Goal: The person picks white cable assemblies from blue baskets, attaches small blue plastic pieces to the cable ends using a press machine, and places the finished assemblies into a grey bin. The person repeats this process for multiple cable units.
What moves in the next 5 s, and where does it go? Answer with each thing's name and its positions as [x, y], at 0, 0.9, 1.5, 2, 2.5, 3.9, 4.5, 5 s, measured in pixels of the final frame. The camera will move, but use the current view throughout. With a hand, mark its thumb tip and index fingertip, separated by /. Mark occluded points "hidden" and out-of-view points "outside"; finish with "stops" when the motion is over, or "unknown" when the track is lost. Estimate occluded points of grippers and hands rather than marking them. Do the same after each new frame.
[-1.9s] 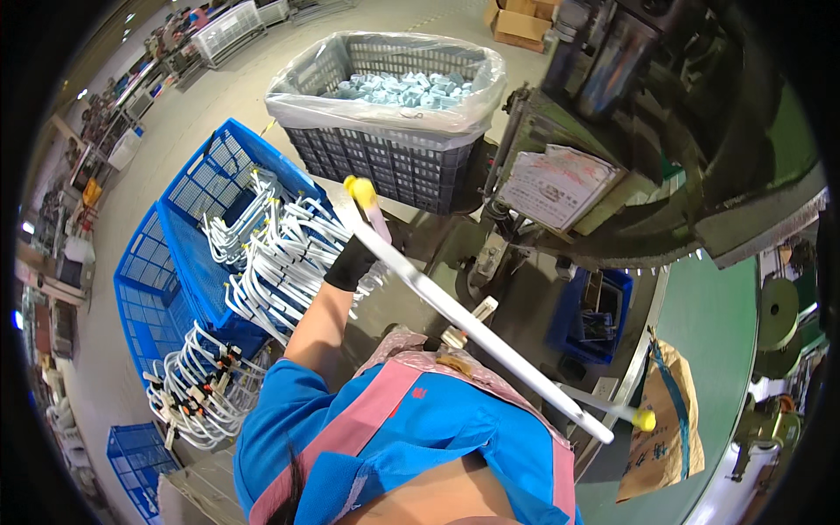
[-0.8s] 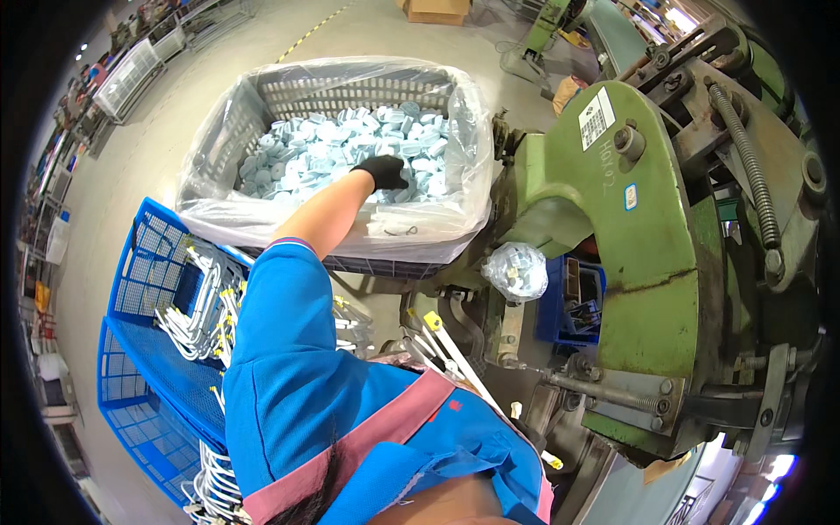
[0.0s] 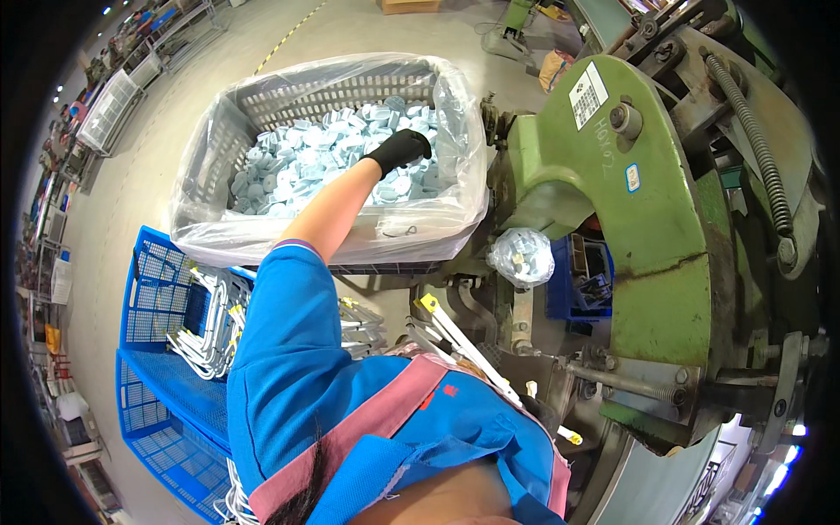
white tube frame with yellow tips: [475, 361] [477, 363] [494, 369] [526, 379] [515, 357] [504, 343] [482, 329] [499, 335]
light blue round plastic cap: hidden hidden [522, 347] [539, 354] [546, 363] stops
light blue round plastic cap: hidden hidden hidden hidden hidden hidden [486, 386] [512, 411]
left hand: [421, 152]/[426, 160] [402, 153]/[399, 151] [521, 353]/[523, 322] [531, 357]/[531, 336] [456, 361]/[453, 345] [452, 339]/[448, 329] [510, 392]/[513, 373] [529, 443]/[540, 405]
right hand: [517, 409]/[517, 398] [517, 409]/[523, 396] [536, 387]/[539, 366] [567, 383]/[563, 361] [558, 352]/[556, 338] [569, 308]/[547, 309] [551, 346]/[557, 326] [553, 359]/[561, 333]

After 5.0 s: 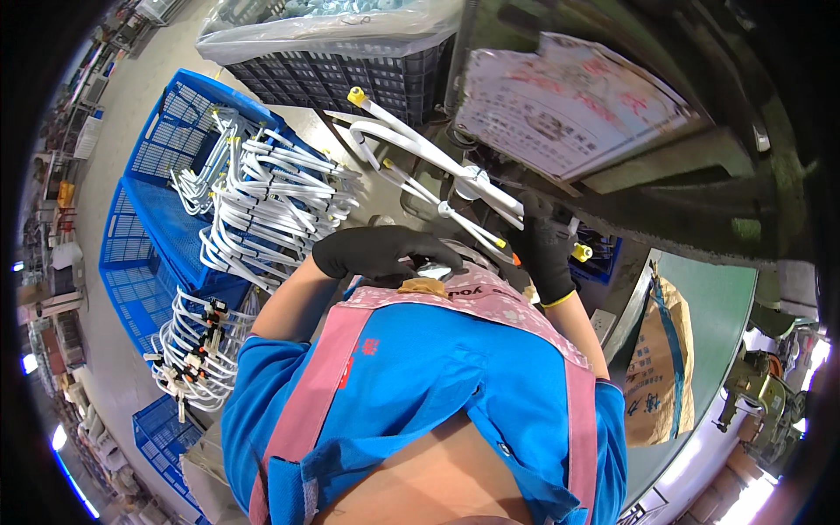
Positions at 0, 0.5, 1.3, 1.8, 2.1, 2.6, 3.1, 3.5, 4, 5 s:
white tube frame with yellow tips: [449, 181] [478, 195] [451, 188] [452, 184] [454, 185] [460, 184] [407, 291] [344, 354] [258, 453] outside
light blue round plastic cap: [470, 186] [470, 186] [470, 186] [469, 189] [467, 189] [466, 181] hidden hidden hidden outside
light blue round plastic cap: [433, 272] [471, 177] [473, 188] [488, 189] [487, 191] [494, 177] [428, 288] hidden hidden outside
left hand: [424, 294]/[458, 258] [483, 193]/[477, 155] [401, 141]/[403, 134] [403, 140]/[407, 130] [406, 139]/[410, 131] [404, 125]/[414, 112] [382, 299]/[385, 279] [396, 365]/[388, 368] [305, 459]/[302, 466] outside
right hand: [505, 238]/[521, 207] [491, 214]/[511, 199] [505, 222]/[524, 199] [513, 226]/[531, 202] [513, 229]/[531, 204] [522, 222]/[540, 196] [493, 281]/[490, 276] [469, 256]/[467, 260] [330, 311]/[333, 311] [157, 495]/[154, 490]

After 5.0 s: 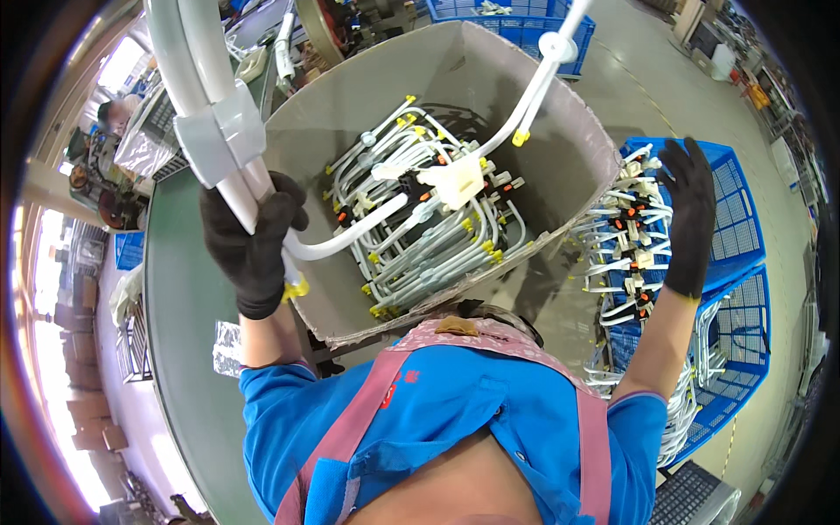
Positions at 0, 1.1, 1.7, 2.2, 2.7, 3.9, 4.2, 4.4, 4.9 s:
white tube frame with yellow tips: [381, 177] [439, 163] [435, 194] [427, 218] [412, 212] hidden hidden hidden hidden
white U-shaped tube with black-orange fitting: hidden hidden hidden hidden hidden [608, 237] [619, 247] [633, 255] [650, 271]
light blue round plastic cap: [240, 125] [482, 220] [473, 256] hidden hidden hidden hidden hidden hidden
light blue round plastic cap: [203, 147] [491, 221] [477, 260] [444, 263] hidden hidden hidden hidden hidden
left hand: [277, 199]/[253, 169] [342, 181]/[340, 161] [360, 223]/[355, 219] [360, 241]/[356, 240] [387, 228]/[385, 223] [633, 251]/[632, 240] [645, 245]/[636, 242] [662, 239]/[655, 243] [676, 256]/[666, 252]
right hand: [698, 167]/[685, 139] [544, 159]/[539, 152] [508, 203]/[508, 214] [459, 238]/[468, 237] [532, 300]/[535, 295] [621, 413]/[616, 416] [622, 417]/[616, 418] [626, 411]/[619, 412] [630, 373]/[623, 377]

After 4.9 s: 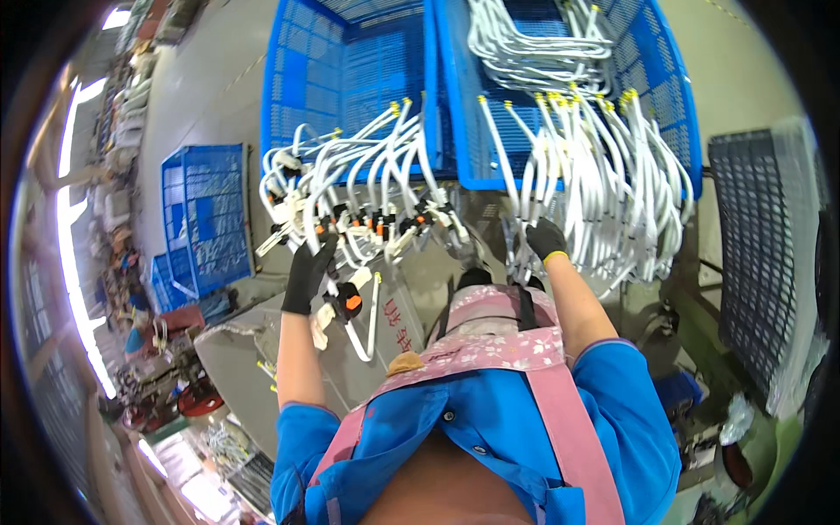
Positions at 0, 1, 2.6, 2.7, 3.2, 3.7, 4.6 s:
white U-shaped tube with black-orange fitting: [344, 301] [291, 271] [346, 423] [481, 475] [615, 504] [680, 409] [693, 385]
plain white U-shaped tube with yellow tips: [535, 217] [538, 204] [597, 443] [595, 462] [599, 486] [668, 408] [685, 377]
left hand: [332, 242]/[334, 245] [243, 193]/[265, 194] [305, 445]/[299, 421] [406, 497]/[415, 473] [610, 492]/[628, 491] [724, 417]/[732, 419] [795, 320]/[798, 314]
right hand: [529, 227]/[536, 228] [542, 218]/[546, 212] [620, 494]/[613, 501] [617, 507]/[609, 515] [598, 517]/[598, 519] [630, 471]/[640, 470] [647, 447]/[649, 456]

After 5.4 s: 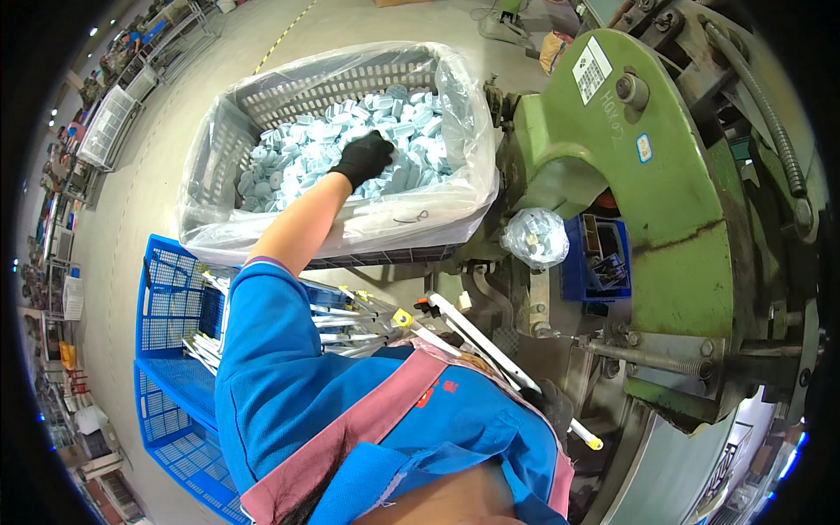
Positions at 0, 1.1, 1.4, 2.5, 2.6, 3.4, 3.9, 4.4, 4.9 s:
white U-shaped tube with black-orange fitting: [470, 331] [538, 374] [535, 373] [505, 325] [506, 325] [486, 327] [504, 323] stops
plain white U-shaped tube with yellow tips: [446, 348] [545, 399] [542, 398] [514, 349] [513, 348] [539, 347] [542, 322] [550, 321] [546, 310]
light blue round plastic cap: hidden hidden [494, 327] [438, 338] [438, 336] hidden hidden hidden [440, 327]
left hand: [388, 162]/[386, 157] [554, 335]/[558, 316] [518, 335]/[511, 310] [465, 338]/[459, 324] [464, 337]/[457, 326] [443, 326]/[448, 312] [453, 326]/[452, 314] stops
right hand: [523, 396]/[531, 392] [593, 400]/[591, 391] [596, 390]/[592, 384] [585, 333]/[577, 325] [581, 334]/[572, 325] [599, 364]/[597, 348] [589, 342]/[586, 328] [583, 359]/[583, 333] [570, 363]/[588, 324]

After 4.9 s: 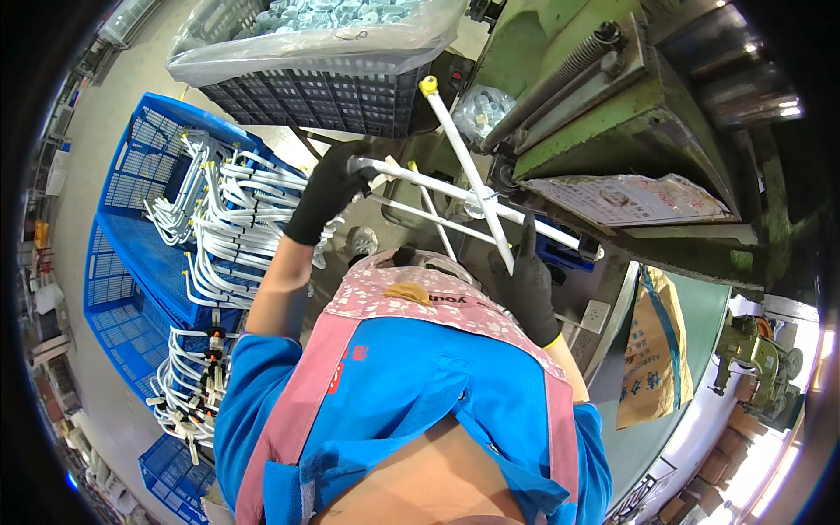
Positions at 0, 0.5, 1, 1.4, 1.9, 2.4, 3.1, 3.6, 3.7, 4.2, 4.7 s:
white U-shaped tube with black-orange fitting: [427, 184] [413, 177] [433, 184] [403, 173] [404, 177] [438, 192] [436, 187] [442, 181] [447, 178] [406, 236] [459, 270]
plain white U-shaped tube with yellow tips: [479, 186] [472, 182] [471, 186] [479, 202] [487, 211] [477, 205] [465, 192] [468, 182] [473, 180] [457, 240] [447, 320]
light blue round plastic cap: [357, 164] [395, 223] [413, 215] [458, 187] [478, 197] [479, 203] [487, 205] [495, 202] [497, 200] hidden hidden
left hand: [373, 171]/[370, 151] [406, 226]/[416, 206] [383, 197]/[419, 183] [462, 205]/[465, 168] [482, 218]/[488, 181] [424, 188]/[442, 154] [406, 170]/[422, 154] [407, 159]/[429, 142] [407, 158]/[432, 138] [460, 258]/[480, 235] [375, 273]/[377, 258]
right hand: [494, 260]/[525, 219] [498, 243]/[530, 208] [496, 241]/[525, 205] [499, 243]/[526, 203] [504, 246]/[525, 208] [514, 241]/[529, 221] [523, 236]/[540, 225] [529, 233]/[544, 225] [531, 235]/[546, 226] [467, 292]/[471, 272] [537, 334]/[533, 328]

